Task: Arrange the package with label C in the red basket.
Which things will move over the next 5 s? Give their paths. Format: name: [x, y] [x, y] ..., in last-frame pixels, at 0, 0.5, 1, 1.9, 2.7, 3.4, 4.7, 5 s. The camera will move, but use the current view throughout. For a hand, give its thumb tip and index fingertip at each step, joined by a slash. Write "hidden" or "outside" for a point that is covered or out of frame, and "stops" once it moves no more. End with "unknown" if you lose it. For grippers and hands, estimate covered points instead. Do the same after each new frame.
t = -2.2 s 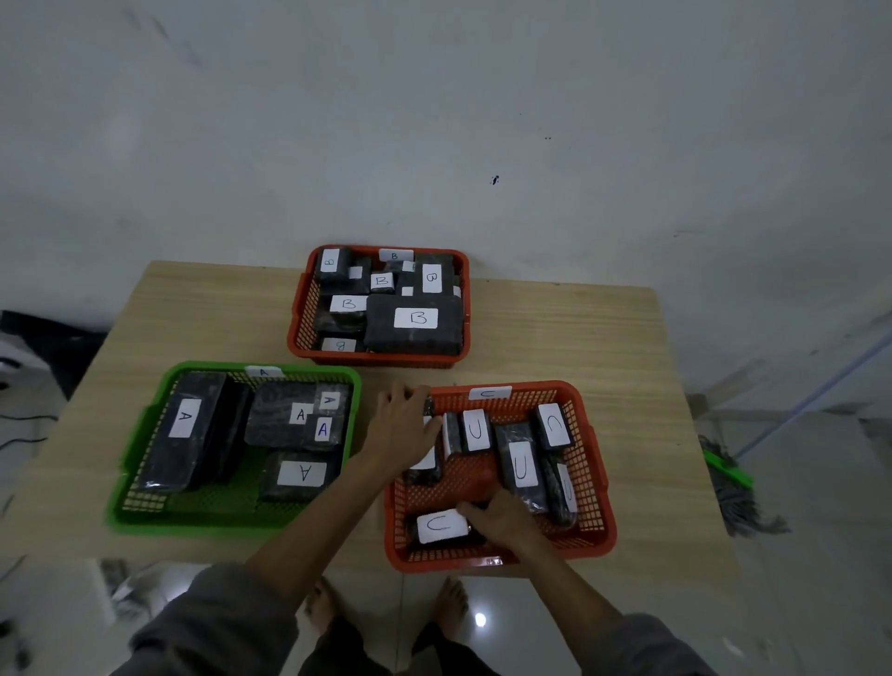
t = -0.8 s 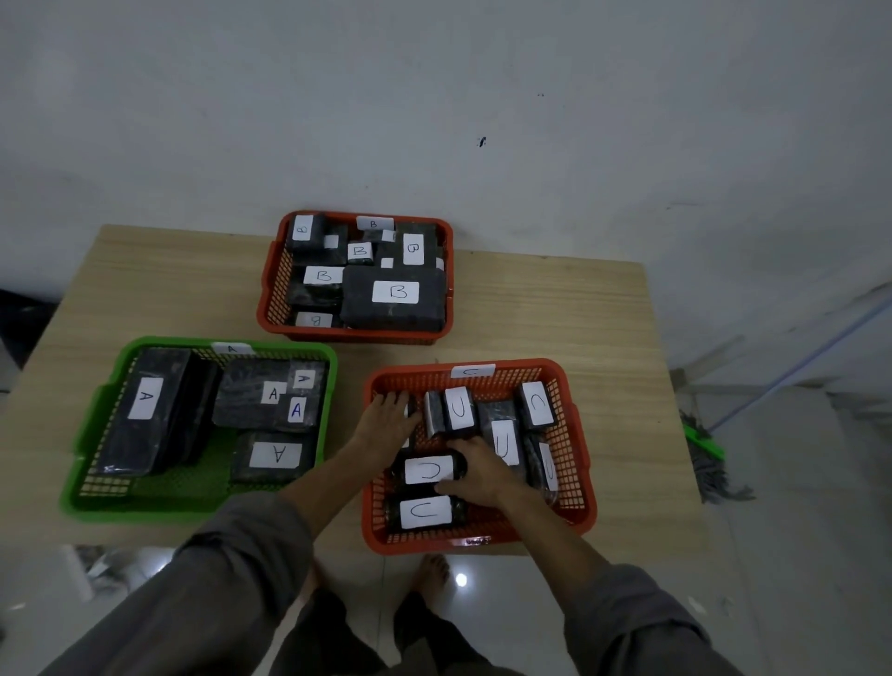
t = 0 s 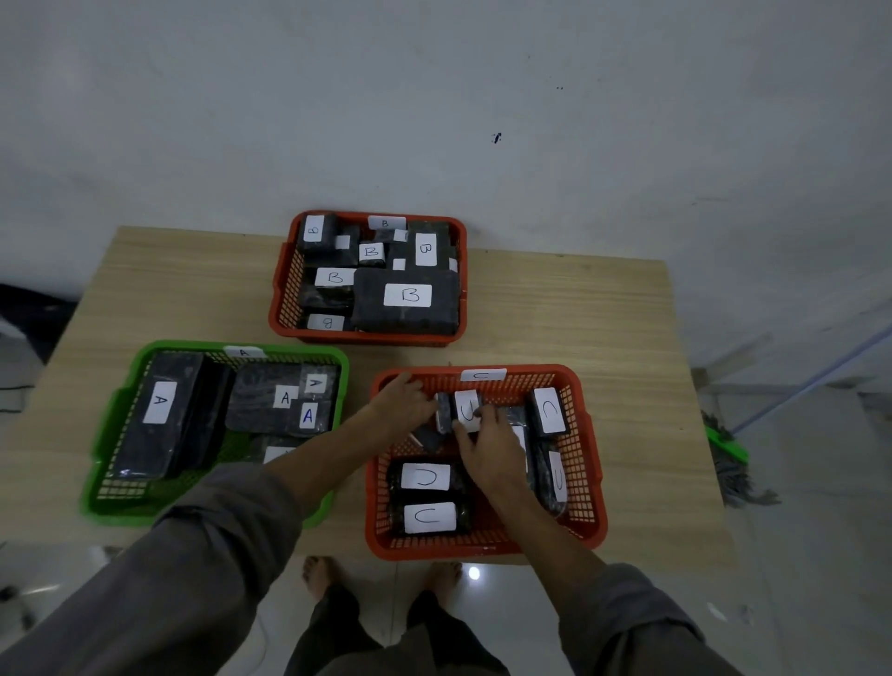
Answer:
small black package labeled C: [443, 413] [442, 406] [453, 395] [462, 400] [488, 388] [412, 407] stops
small black package labeled C: [467, 410] [465, 403] [468, 397] [468, 410] [508, 397] [429, 407] [453, 404] [455, 410]
left hand: [412, 417]/[434, 396] [421, 427]/[427, 420] [428, 423]/[434, 421] [415, 431]/[423, 427] [419, 413]/[425, 416] [381, 372]/[393, 374] [387, 417]/[420, 388] [415, 421]/[420, 405]
right hand: [453, 423]/[475, 412] [442, 404]/[460, 410] [445, 407]/[455, 406] [443, 419]/[482, 406] [481, 406]/[498, 395] [429, 422]/[429, 405] [447, 416]/[467, 403] [454, 418]/[462, 414]

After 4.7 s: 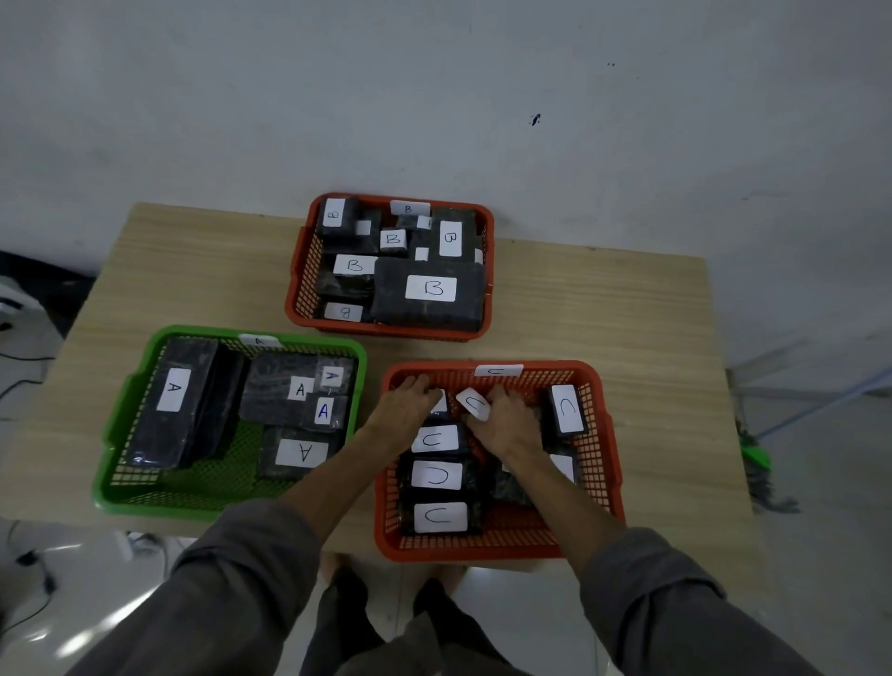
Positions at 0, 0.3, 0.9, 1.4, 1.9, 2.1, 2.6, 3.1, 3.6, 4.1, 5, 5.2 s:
long black package labeled C: [510, 477] [510, 477] [510, 477] [510, 477] [537, 463] [532, 479] [524, 486] [515, 483] [519, 482] [503, 476] stops
black package labeled C: [562, 468] [562, 468] [562, 468] [562, 468] [562, 468] [591, 499] [582, 494] hidden hidden hidden hidden hidden
left hand: [404, 415]/[439, 386] [433, 420]/[438, 403] [432, 432]/[444, 411] [433, 435]/[442, 413] [479, 454]/[470, 427] [474, 448]/[469, 417] [455, 445]/[466, 411] [510, 507]/[509, 433] [506, 518]/[520, 442] [483, 513]/[469, 424] [471, 500]/[452, 426] [464, 492]/[448, 425]
right hand: [466, 416]/[487, 403] [473, 419]/[482, 414] [478, 413]/[468, 387] [483, 412]/[480, 388] [492, 476]/[526, 424] [494, 498]/[523, 434] [505, 510]/[529, 451] [533, 477]/[552, 447] [541, 479]/[551, 444] [544, 434]/[565, 405] [543, 449]/[568, 414] [540, 460]/[557, 434]

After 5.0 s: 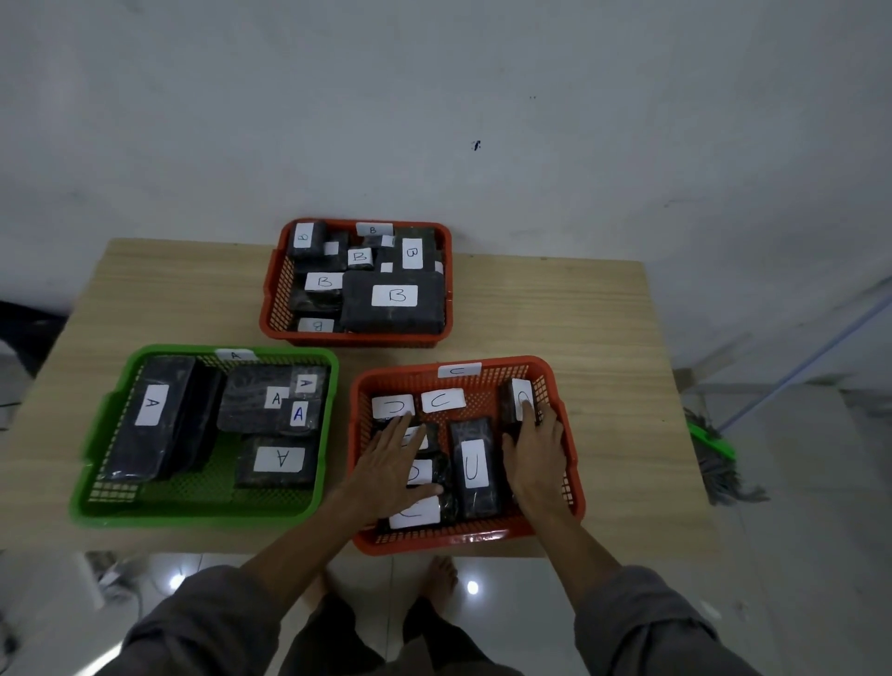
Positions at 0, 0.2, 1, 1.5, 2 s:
left hand: [442, 486]/[421, 421] [435, 479]/[417, 419] [408, 492]/[402, 447] [385, 508]/[380, 456] [392, 535]/[383, 461]
right hand: [507, 436]/[528, 402] [504, 445]/[518, 421] [422, 537]/[455, 493] [416, 537]/[453, 489] [419, 528]/[454, 481]

